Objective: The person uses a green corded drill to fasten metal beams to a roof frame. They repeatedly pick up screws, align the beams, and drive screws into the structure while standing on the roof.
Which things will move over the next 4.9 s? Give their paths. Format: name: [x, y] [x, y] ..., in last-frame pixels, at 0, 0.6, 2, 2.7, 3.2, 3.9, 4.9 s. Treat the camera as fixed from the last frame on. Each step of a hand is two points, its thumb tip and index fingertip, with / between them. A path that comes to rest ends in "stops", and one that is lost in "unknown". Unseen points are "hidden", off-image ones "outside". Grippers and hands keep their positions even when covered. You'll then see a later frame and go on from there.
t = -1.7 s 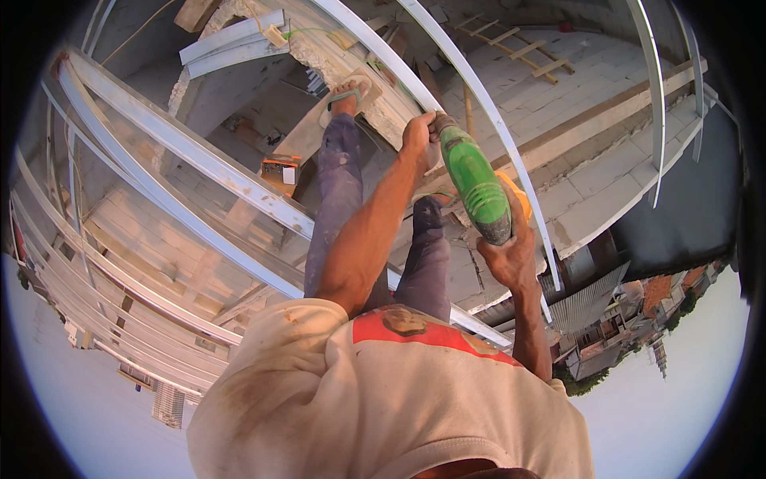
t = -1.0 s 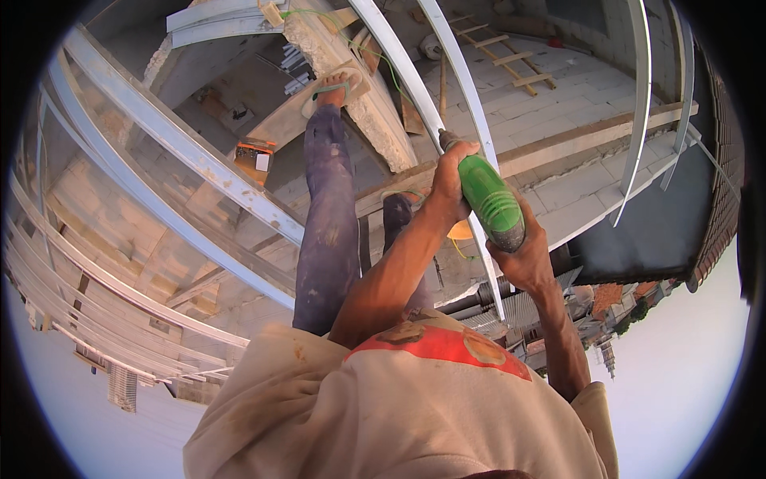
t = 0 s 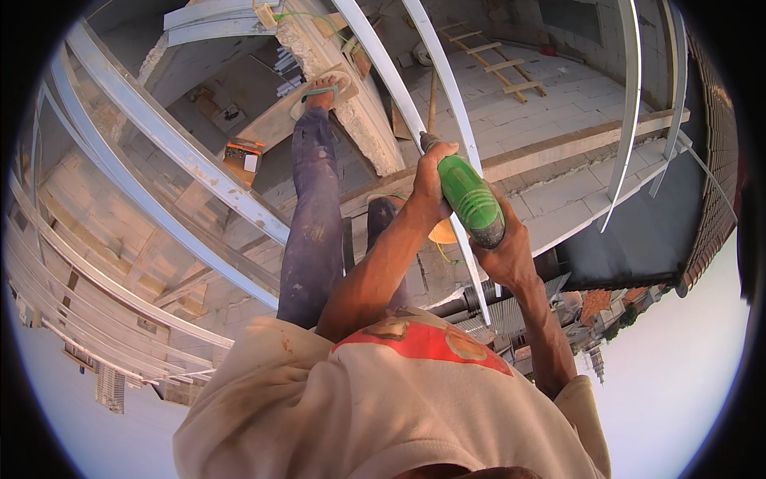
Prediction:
green corded drill: [468, 195] [469, 194] [449, 254] [439, 331] [444, 330] [442, 327] [442, 289]
left hand: [452, 141]/[463, 157] [451, 143]/[460, 155] [400, 191]/[404, 201] [447, 256]/[439, 248] [452, 253]/[449, 249] [444, 254]/[439, 256] [450, 236]/[449, 240]
right hand: [477, 235]/[487, 182] [478, 234]/[486, 178] [441, 307]/[452, 272] [420, 358]/[428, 339] [428, 357]/[431, 338] [426, 352]/[430, 335] [439, 324]/[462, 307]

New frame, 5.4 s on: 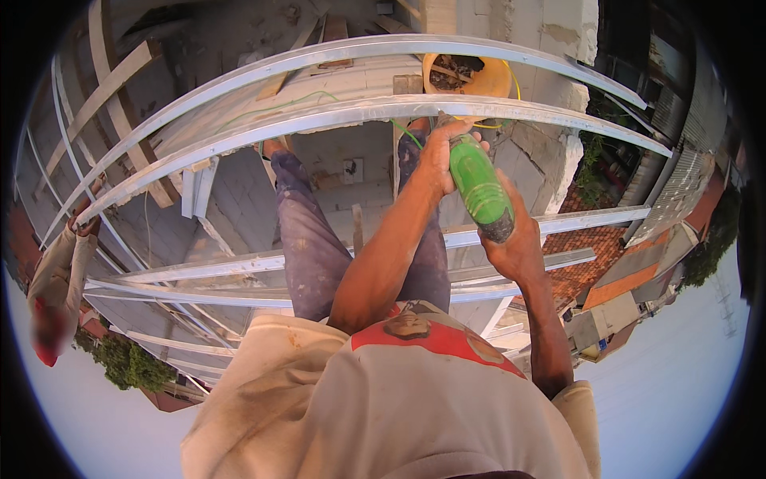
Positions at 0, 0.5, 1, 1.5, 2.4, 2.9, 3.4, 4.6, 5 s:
green corded drill: [480, 183] [492, 171] [490, 171] [486, 166] [356, 185] [258, 204] [265, 197] [232, 195] [190, 216]
left hand: [464, 117]/[469, 124] [471, 117]/[473, 122] [469, 117]/[473, 122] [462, 111]/[468, 115] [319, 150]/[331, 140] [228, 194]/[249, 181] [256, 201]/[266, 197] [272, 217]/[272, 239] [270, 222]/[272, 240]
right hand: [484, 229]/[500, 172] [503, 217]/[508, 156] [504, 212]/[507, 152] [502, 205]/[501, 144] [390, 245]/[387, 219] [296, 257]/[298, 237] [313, 244]/[313, 228] [275, 238]/[273, 207] [225, 247]/[223, 222]

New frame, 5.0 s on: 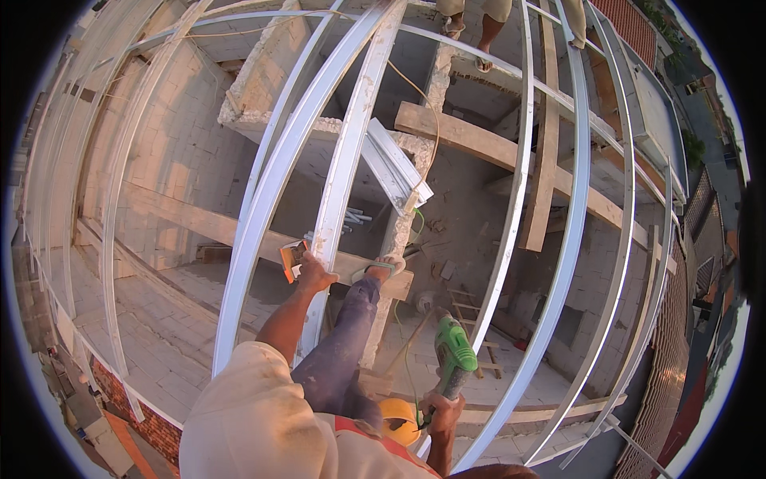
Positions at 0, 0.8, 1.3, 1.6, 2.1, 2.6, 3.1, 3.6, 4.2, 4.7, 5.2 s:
green corded drill: [454, 351] [450, 353] [508, 254] [495, 264] [461, 277] [462, 257] [449, 239] [452, 244] [448, 235] stops
left hand: [334, 278]/[307, 256] [337, 279]/[310, 256] [341, 291]/[314, 268] [344, 290]/[316, 270] [348, 276]/[317, 267] [343, 274]/[312, 267] [307, 273]/[308, 275] [305, 259]/[301, 256] [305, 268]/[299, 262] [299, 268]/[297, 268] [301, 268]/[303, 267]
right hand: [430, 397]/[434, 380] [434, 397]/[439, 375] [502, 323]/[507, 320] [513, 323]/[522, 319] [474, 329]/[480, 326] [473, 308]/[477, 303] [466, 275]/[469, 271] [466, 267]/[467, 266] [448, 255]/[451, 252] stops

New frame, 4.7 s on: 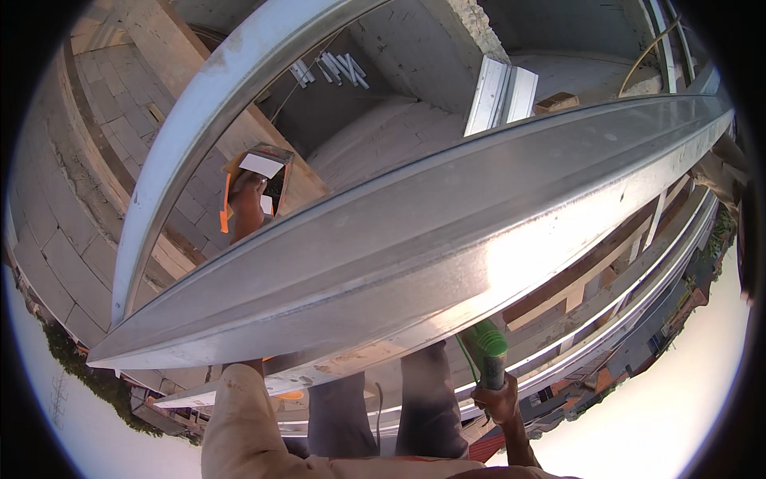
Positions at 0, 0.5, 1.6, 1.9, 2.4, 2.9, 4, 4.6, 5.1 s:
green corded drill: [485, 347] [483, 350] [520, 427] outside outside outside outside outside outside
left hand: [263, 168]/[261, 164] [267, 173]/[271, 171] [253, 307]/[265, 295] [223, 386]/[243, 376] [177, 445]/[204, 436] [248, 464]/[295, 419] [303, 477]/[344, 448] outside outside
right hand: [471, 394]/[476, 394] [472, 389]/[478, 390] outside/[504, 451] outside outside outside outside outside outside

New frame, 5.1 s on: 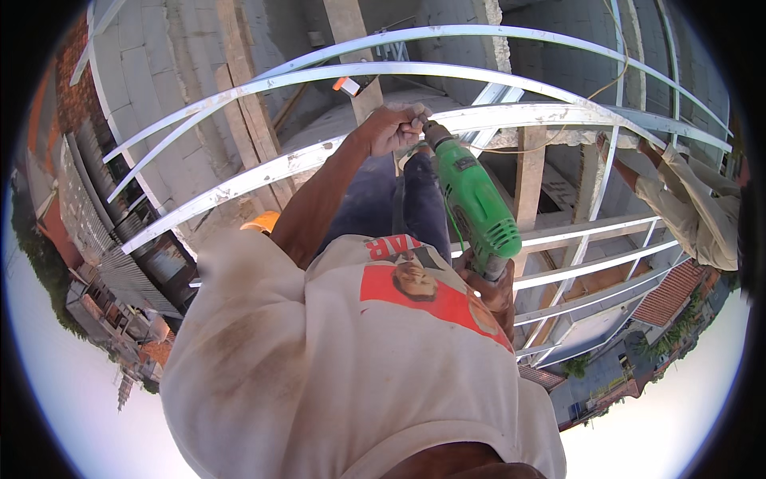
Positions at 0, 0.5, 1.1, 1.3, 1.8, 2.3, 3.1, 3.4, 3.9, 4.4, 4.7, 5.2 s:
green corded drill: [475, 201] [476, 192] [491, 168] [499, 160] [552, 130] [561, 120] [565, 111] [567, 110] [560, 101] [562, 100] [559, 96] [542, 130]
long silver metal beam: [425, 68] [425, 68] [425, 68] [425, 68] [448, 67] [456, 71] [462, 73] [462, 74] [463, 74] [463, 73] [461, 72] [439, 69]
left hand: [419, 105]/[427, 115] [440, 108]/[451, 118] [443, 90]/[458, 101] [448, 86]/[463, 99] [443, 74]/[430, 55] [436, 75]/[436, 58] [427, 76]/[422, 76] [428, 76]/[424, 77] [428, 77]/[424, 78] [429, 77]/[427, 78] [429, 76]/[426, 77] [438, 77]/[438, 63]
right hand: [463, 272]/[466, 251] [461, 245]/[472, 226] [478, 225]/[481, 202] [488, 215]/[487, 193] [540, 178]/[542, 162] [556, 161]/[557, 149] [568, 149]/[574, 145] [576, 149]/[582, 134] [577, 134]/[578, 102] [579, 132]/[578, 99] [575, 127]/[575, 96] [551, 174]/[544, 158]

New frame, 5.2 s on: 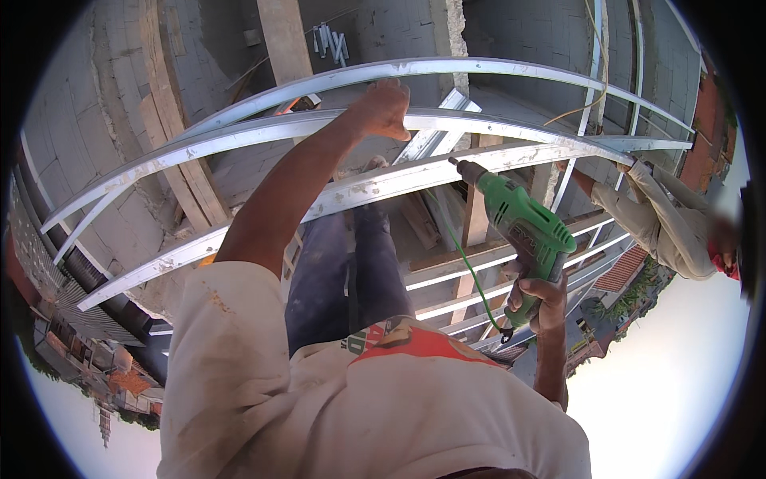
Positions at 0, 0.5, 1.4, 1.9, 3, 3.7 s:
green corded drill: [523, 224] [430, 260] [393, 251] [375, 256] [361, 193] [366, 194]
long silver metal beam: [401, 119] [325, 126] [325, 126] [325, 126] [268, 123] [287, 112]
left hand: [399, 129]/[399, 107] [315, 168]/[324, 158] [288, 163]/[298, 162] [302, 158]/[310, 157] [188, 139]/[166, 134] [188, 138]/[186, 125]
right hand: [528, 284]/[520, 253] [442, 303]/[441, 268] [410, 334]/[409, 285] [412, 311]/[407, 250] [391, 281]/[383, 217] [381, 289]/[384, 226]

